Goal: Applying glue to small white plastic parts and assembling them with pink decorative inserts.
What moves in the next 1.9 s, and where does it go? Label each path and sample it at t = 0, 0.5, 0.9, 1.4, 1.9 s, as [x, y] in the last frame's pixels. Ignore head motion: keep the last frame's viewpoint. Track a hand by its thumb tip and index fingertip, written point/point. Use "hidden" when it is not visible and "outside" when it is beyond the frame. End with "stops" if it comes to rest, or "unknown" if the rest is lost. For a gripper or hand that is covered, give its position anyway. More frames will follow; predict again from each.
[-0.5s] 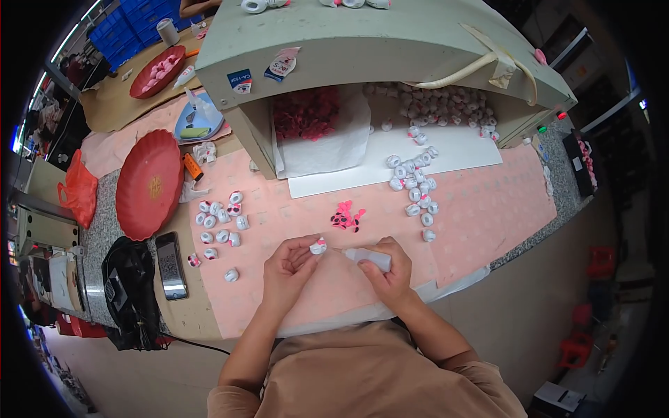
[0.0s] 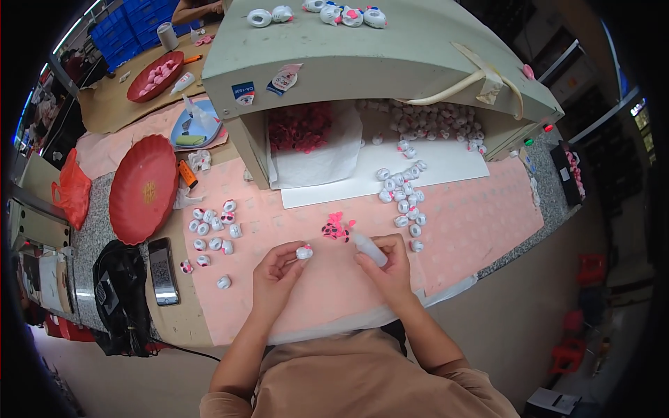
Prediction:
small white plastic part: [304, 253] [289, 247] [313, 258] [329, 263] [326, 257]
translucent glue bottle: [369, 249] [353, 237] [370, 249] [365, 259] [355, 258]
pink and black decorative insert: hidden hidden [336, 253] [332, 267] [332, 258]
left hand: [303, 263]/[299, 244] [289, 258]/[283, 239] [311, 266]/[308, 248] [326, 274]/[329, 253] [322, 266]/[324, 250]
right hand: [360, 255]/[369, 244] [345, 244]/[347, 231] [346, 259]/[344, 256] [344, 269]/[344, 266] [332, 267]/[335, 252]

